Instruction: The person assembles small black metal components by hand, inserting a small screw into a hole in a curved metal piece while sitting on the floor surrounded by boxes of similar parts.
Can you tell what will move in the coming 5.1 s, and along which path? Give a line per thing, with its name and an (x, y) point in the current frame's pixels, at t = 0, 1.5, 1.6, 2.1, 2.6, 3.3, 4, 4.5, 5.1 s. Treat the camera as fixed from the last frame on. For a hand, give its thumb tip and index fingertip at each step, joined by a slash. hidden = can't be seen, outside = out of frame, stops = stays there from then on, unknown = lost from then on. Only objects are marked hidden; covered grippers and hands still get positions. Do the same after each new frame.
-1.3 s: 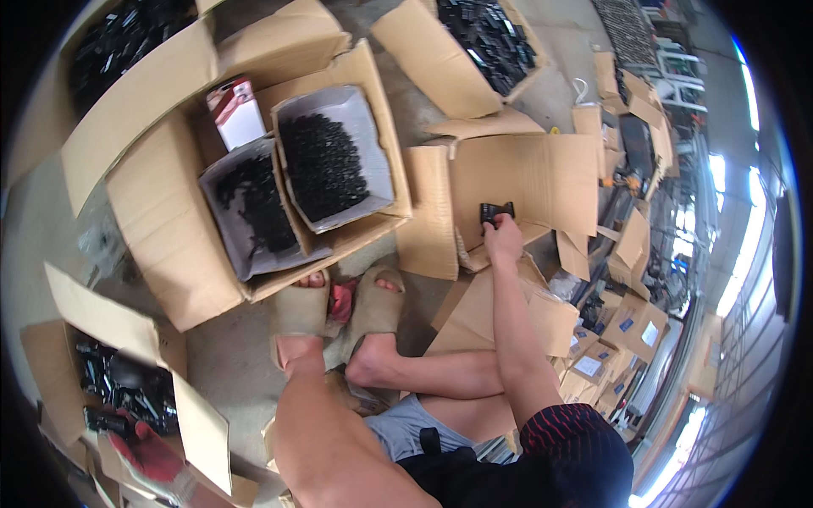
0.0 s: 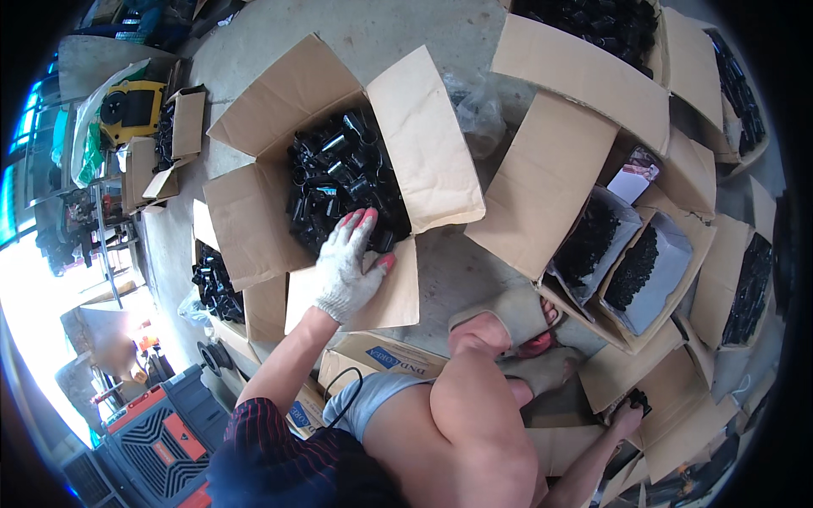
black metal pipe clamp: (631, 403) (625, 403) (622, 408) (617, 407) (606, 410) (540, 352) (576, 310) (561, 314) (555, 320)
left hand: (382, 256)/(372, 213) (353, 151)/(331, 121) (350, 157)/(324, 129) (334, 172)/(302, 153) (331, 221)/(304, 193) (519, 359)/(551, 314) (558, 330)/(574, 297) (554, 345)/(571, 290) (537, 357)/(562, 294)
right hand: (628, 399)/(634, 405) (633, 400)/(632, 395) (632, 407)/(633, 401) (624, 404)/(619, 399) (612, 411)/(606, 405) (536, 350)/(547, 332) (575, 326)/(589, 306) (563, 329)/(588, 306) (556, 331)/(583, 307)

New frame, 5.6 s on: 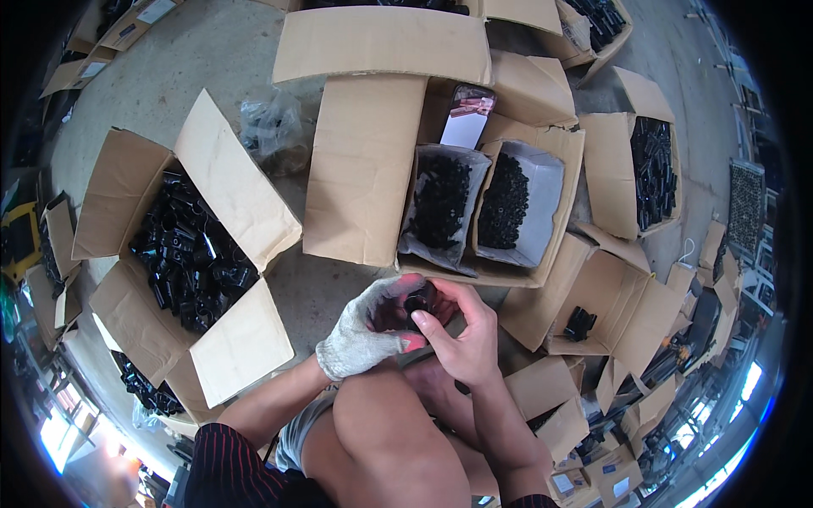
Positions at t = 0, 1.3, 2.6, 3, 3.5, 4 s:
black metal pipe clamp: (415, 302) (421, 319) (372, 277) (410, 277) (433, 287) (446, 270)
left hand: (415, 344)/(413, 276) (418, 347)/(432, 302) (389, 306)/(366, 252) (413, 311)/(395, 237) (435, 323)/(427, 253) (434, 294)/(426, 246)
right hand: (415, 314)/(431, 281) (432, 334)/(444, 300) (425, 224)/(425, 215) (459, 297)/(458, 281) (455, 300)/(458, 287) (446, 279)/(461, 261)

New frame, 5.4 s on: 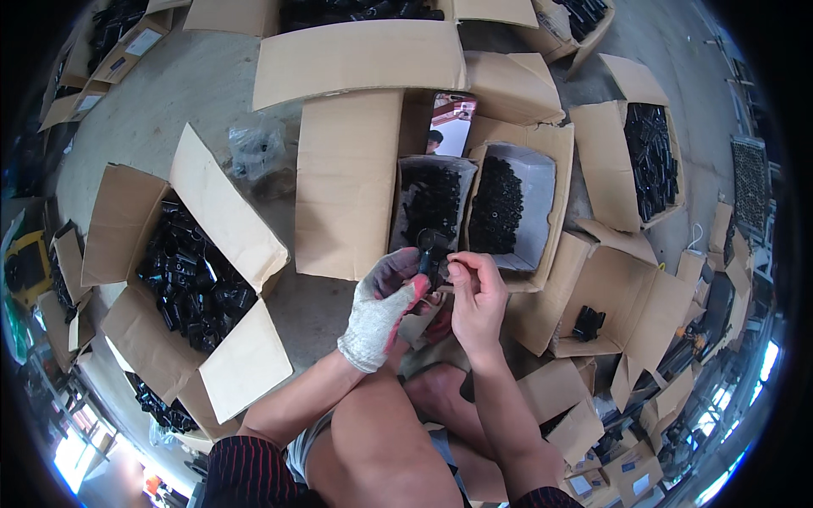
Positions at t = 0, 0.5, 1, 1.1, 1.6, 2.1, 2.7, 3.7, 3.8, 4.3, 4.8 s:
black metal pipe clamp: (429, 254) (424, 251) (420, 252) (419, 251) (420, 250) (424, 249) (425, 253) (427, 253) (422, 254) (407, 248) (336, 259)
left hand: (420, 280)/(414, 253) (421, 277)/(409, 249) (423, 275)/(405, 243) (420, 275)/(403, 244) (420, 275)/(404, 248) (424, 273)/(406, 244) (423, 275)/(404, 246) (426, 280)/(405, 249) (422, 281)/(402, 250) (398, 272)/(387, 238) (325, 280)/(311, 238)
right hand: (450, 264)/(453, 254) (442, 268)/(443, 254) (438, 269)/(439, 257) (437, 269)/(438, 257) (436, 268)/(436, 256) (431, 261)/(444, 264) (433, 275)/(443, 274) (436, 263)/(447, 278) (427, 264)/(438, 277) (414, 260)/(422, 284) (569, 284)/(558, 285)

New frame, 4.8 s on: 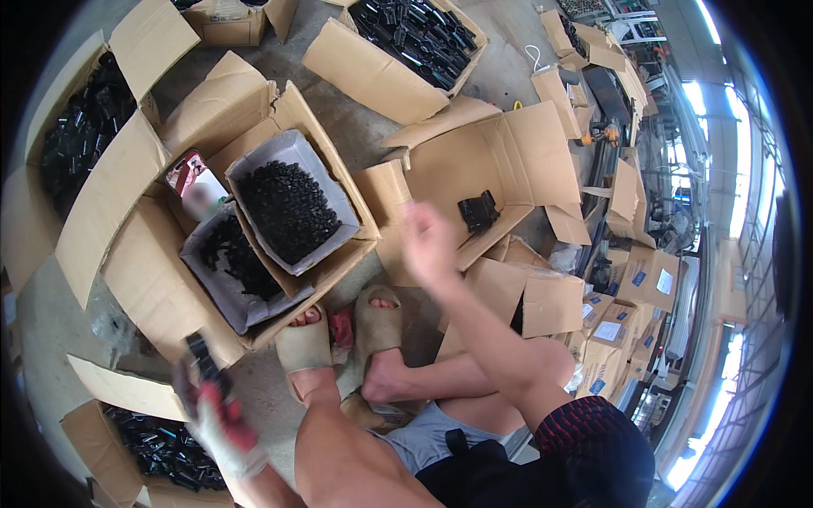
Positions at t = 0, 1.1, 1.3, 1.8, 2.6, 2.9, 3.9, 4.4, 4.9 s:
black metal pipe clamp: hidden (471, 215) (402, 222) (272, 337) (289, 321) (283, 323) (283, 328) (281, 331) (270, 342)
left hand: (208, 385)/(183, 360) (175, 413)/(139, 406) (274, 370)/(227, 329) (269, 357)/(253, 312) (284, 346)/(264, 312) (275, 339)/(266, 309) (276, 340)/(270, 314) (276, 337)/(268, 313) (268, 345)/(253, 321)
right hand: (407, 209)/(402, 217) (471, 213)/(476, 208) (410, 221)/(416, 194) (296, 325)/(294, 315) (321, 318)/(310, 307) (317, 318)/(303, 311) (318, 323)/(301, 318) (312, 330)/(294, 327) (299, 345)/(284, 338)

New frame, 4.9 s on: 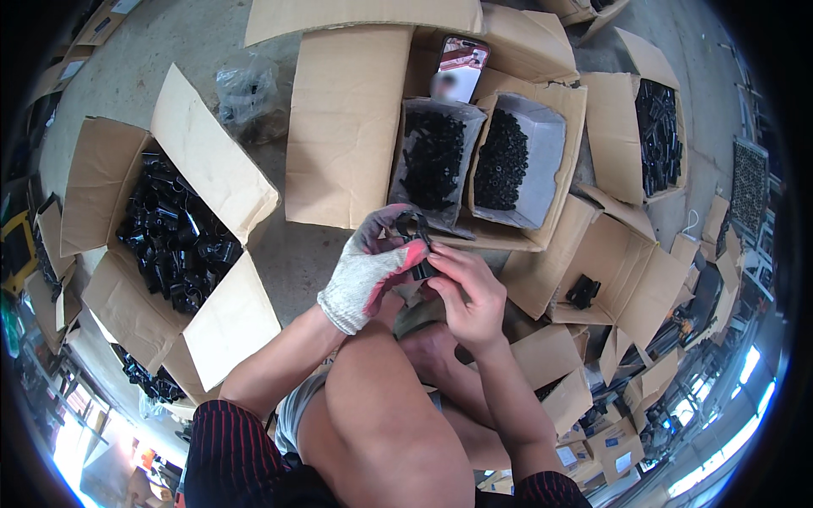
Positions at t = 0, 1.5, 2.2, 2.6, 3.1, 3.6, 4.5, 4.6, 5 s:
black metal pipe clamp: (415, 244) (398, 247) (443, 233) (457, 217) (427, 201) (437, 201) (425, 203) stops
left hand: (416, 245)/(406, 212) (402, 298)/(379, 222) (439, 267)/(418, 188) (443, 240)/(445, 216) (435, 228)/(425, 210) (443, 227)/(434, 204) (430, 234)/(417, 204) stops
right hand: (441, 270)/(439, 254) (426, 266)/(431, 253) (454, 237)/(447, 224) (481, 213)/(478, 192) (498, 185)/(497, 168) (502, 180)/(503, 175) (451, 212)/(451, 202) (448, 215)/(446, 206) (445, 212)/(444, 204)

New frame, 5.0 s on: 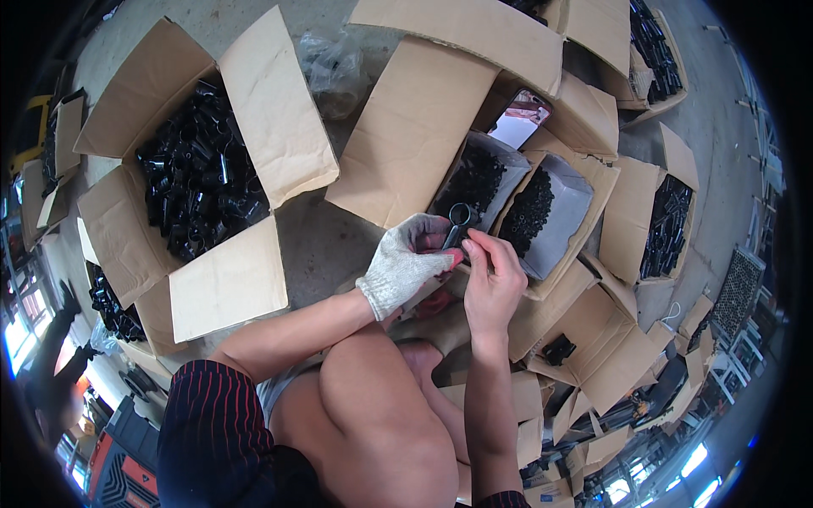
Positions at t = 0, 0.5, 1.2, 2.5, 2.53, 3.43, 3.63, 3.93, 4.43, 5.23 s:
black metal pipe clamp: hidden hidden hidden (556, 338) (556, 338) (494, 385) (517, 402) (559, 453) (575, 423) (568, 434)
left hand: (457, 255)/(446, 226) (458, 256)/(449, 225) (454, 257)/(445, 223) (172, 166)/(180, 154) (183, 163)/(187, 152) (480, 406)/(543, 402) (470, 424)/(532, 418) (520, 461)/(562, 452) (543, 430)/(570, 412) (535, 442)/(568, 420)
right hand: (474, 241)/(474, 234) (474, 237)/(476, 245) (468, 238)/(471, 245) (549, 336)/(556, 344) (549, 336)/(555, 345) (510, 375)/(514, 352) (521, 392)/(531, 363) (578, 442)/(577, 430) (578, 435)/(576, 419) (557, 449)/(575, 426)

